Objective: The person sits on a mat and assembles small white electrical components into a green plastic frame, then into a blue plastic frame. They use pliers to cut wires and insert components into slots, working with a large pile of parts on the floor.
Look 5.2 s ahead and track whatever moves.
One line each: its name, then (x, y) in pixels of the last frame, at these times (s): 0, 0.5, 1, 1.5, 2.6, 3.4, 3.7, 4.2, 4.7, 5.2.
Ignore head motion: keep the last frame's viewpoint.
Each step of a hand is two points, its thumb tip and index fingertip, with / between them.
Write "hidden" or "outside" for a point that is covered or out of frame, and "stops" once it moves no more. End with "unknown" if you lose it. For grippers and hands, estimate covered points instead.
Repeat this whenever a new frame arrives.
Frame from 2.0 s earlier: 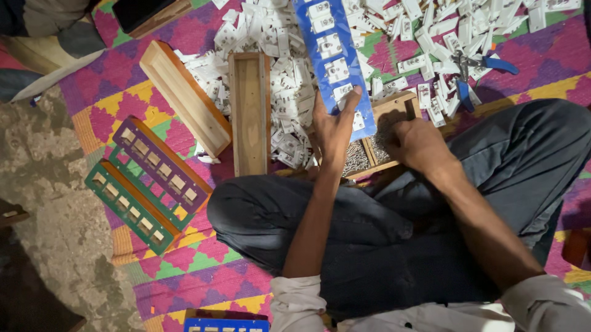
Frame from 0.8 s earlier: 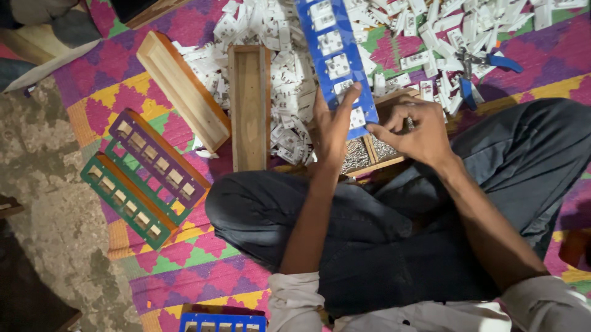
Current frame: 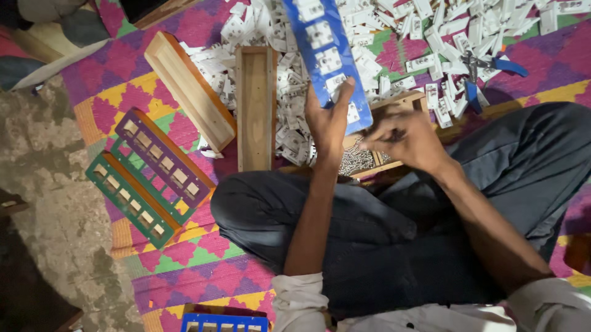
blue plastic panel with white switches and sockets: (326, 50) (337, 52) (369, 57) (376, 56) (380, 54) (344, 49) (370, 49) (382, 42) (366, 41) (370, 41)
left hand: (349, 79)/(331, 69) (357, 87)/(345, 75) (372, 100)/(365, 85) (378, 99)/(369, 80) (381, 86)/(373, 79) (352, 78)/(348, 72) (368, 83)/(361, 82) (377, 83)/(371, 80) (365, 70)/(358, 66) (369, 72)/(365, 66)
right hand: (365, 149)/(367, 137) (377, 138)/(368, 129) (389, 106)/(381, 101) (395, 98)/(393, 112) (393, 97)/(380, 94) (396, 120)/(394, 110) (384, 109)/(382, 104) (388, 109)/(385, 104) (390, 100)/(389, 88) (390, 104)/(390, 89)

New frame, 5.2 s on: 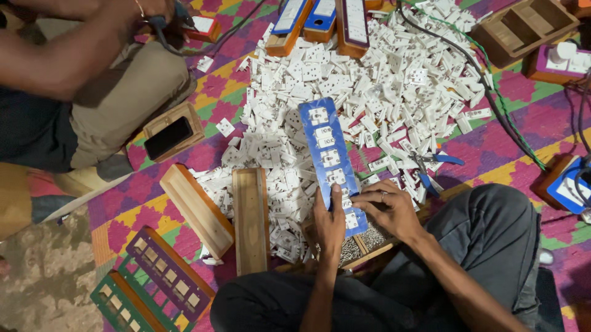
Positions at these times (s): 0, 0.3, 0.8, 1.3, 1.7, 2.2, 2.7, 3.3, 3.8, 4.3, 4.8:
blue plastic panel with white switches and sockets: (332, 166) (334, 168) (328, 170) (326, 168) (303, 166) (315, 167) (325, 167) (338, 172) (337, 175) (321, 179) (341, 177)
left hand: (335, 186)/(334, 182) (336, 188)/(333, 182) (330, 188)/(323, 186) (328, 187)/(317, 187) (328, 185)/(319, 177) (337, 200)/(319, 181) (346, 204)/(331, 183) (355, 209)/(343, 188) (352, 209)/(344, 192) (338, 205)/(328, 191) (346, 208)/(338, 192)
right hand: (358, 207)/(354, 197) (357, 210)/(356, 200) (355, 213)/(358, 204) (356, 214)/(356, 203) (353, 256)/(358, 252) (346, 257)/(342, 249) (358, 207)/(351, 201) (362, 201)/(356, 204) (364, 199)/(362, 211) (370, 237)/(370, 225) (358, 209)/(355, 205)

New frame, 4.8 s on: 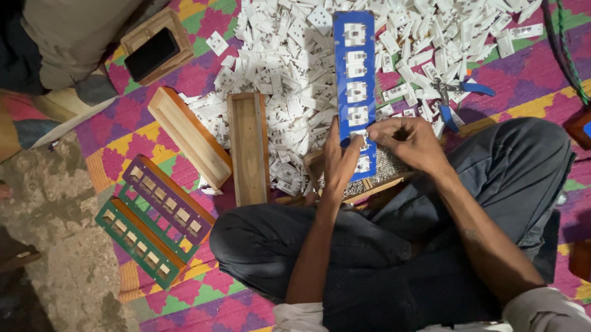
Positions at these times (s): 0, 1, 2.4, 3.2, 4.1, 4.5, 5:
blue plastic panel with white switches and sockets: (356, 98) (324, 94) (348, 110) (347, 116) (345, 120) (345, 124) (349, 114)
left hand: (358, 134)/(351, 115) (339, 133)/(318, 103) (362, 135)/(351, 114) (358, 137)/(348, 116) (355, 142)/(349, 126) (354, 142)/(349, 125) (353, 129)/(358, 117)
right hand: (373, 136)/(370, 131) (364, 147)/(359, 137) (384, 165)/(387, 157) (375, 132)/(371, 126) (364, 144)/(366, 130) (363, 144)/(364, 129) (358, 170)/(353, 161)

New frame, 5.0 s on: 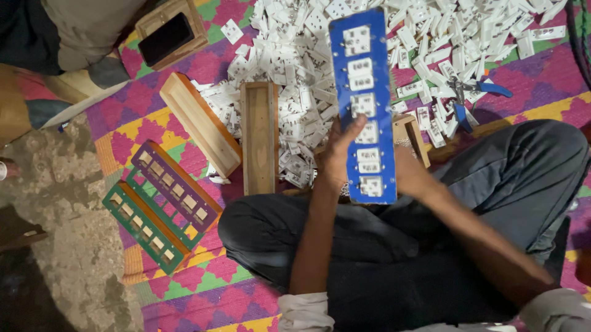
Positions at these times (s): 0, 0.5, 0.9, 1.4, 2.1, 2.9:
blue plastic panel with white switches and sockets: (364, 109) (369, 123) (372, 128) (371, 130) (370, 131) (364, 135)
left hand: (367, 124)/(372, 112) (379, 132)/(371, 113) (382, 135)/(377, 119) (379, 136)/(369, 110) (375, 138)/(357, 109) (367, 136)/(368, 121)
right hand: (369, 166)/(363, 157) (367, 177)/(359, 158) (393, 128)/(390, 122) (400, 132)/(400, 138) (391, 128)/(387, 123) (380, 133)/(384, 120)

